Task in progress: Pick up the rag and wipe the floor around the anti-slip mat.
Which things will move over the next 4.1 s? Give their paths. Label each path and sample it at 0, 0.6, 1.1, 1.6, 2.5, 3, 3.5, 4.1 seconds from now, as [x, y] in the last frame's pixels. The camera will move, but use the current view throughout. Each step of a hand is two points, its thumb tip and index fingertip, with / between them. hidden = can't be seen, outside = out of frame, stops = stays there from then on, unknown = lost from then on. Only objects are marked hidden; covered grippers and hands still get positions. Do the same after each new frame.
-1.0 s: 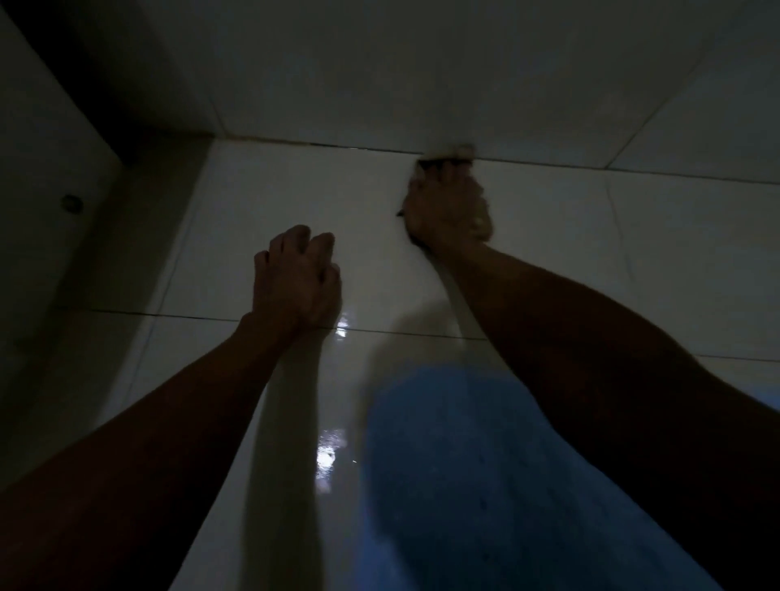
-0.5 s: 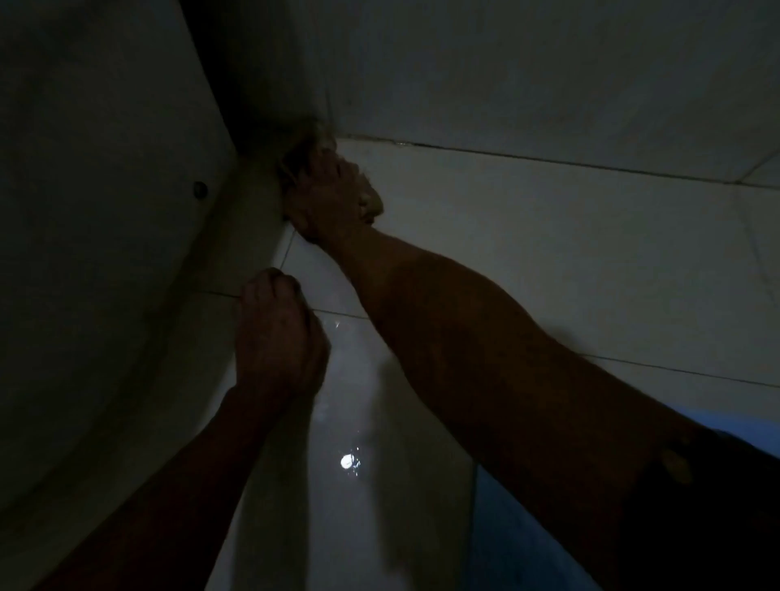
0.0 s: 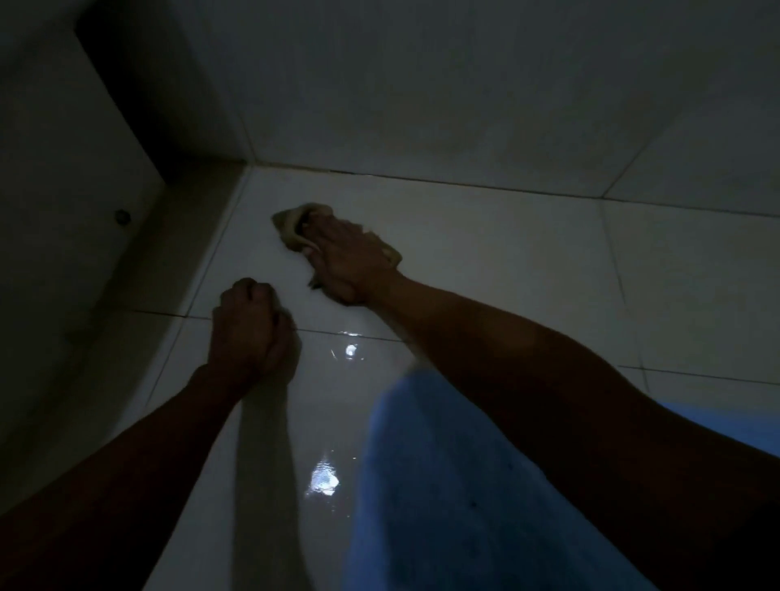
tan cleaning rag: [331, 241] [599, 272] [598, 318] [377, 301] [198, 399] [334, 409] [303, 463] outside
left hand: [287, 316]/[262, 309] [423, 334]/[406, 304] [383, 340]/[378, 307] [238, 404]/[227, 362] [92, 497]/[78, 471] [133, 523]/[131, 487] outside/[55, 581] outside
right hand: [311, 252]/[312, 230] [587, 271]/[592, 240] [563, 317]/[576, 288] [336, 311]/[356, 280] [145, 430]/[161, 379] [296, 437]/[323, 395] [252, 468]/[292, 422] outside/[61, 563]

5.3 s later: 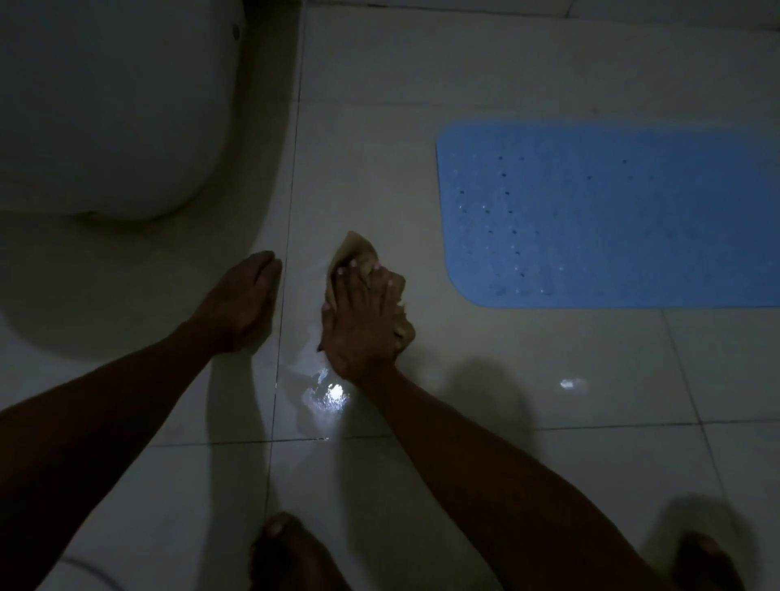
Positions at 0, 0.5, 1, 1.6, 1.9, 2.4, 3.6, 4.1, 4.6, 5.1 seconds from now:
tan cleaning rag: [366, 292] [324, 357] [434, 351] [597, 348] [659, 352] [661, 369] hidden hidden hidden hidden
left hand: [274, 275]/[270, 253] [271, 313]/[264, 289] [366, 303]/[350, 287] [510, 366]/[503, 334] [549, 368]/[548, 336] [665, 342]/[640, 319] unknown
right hand: [329, 305]/[346, 274] [292, 385]/[294, 343] [424, 367]/[425, 330] [582, 361]/[584, 327] [642, 360]/[649, 329] [690, 390]/[685, 398] unknown

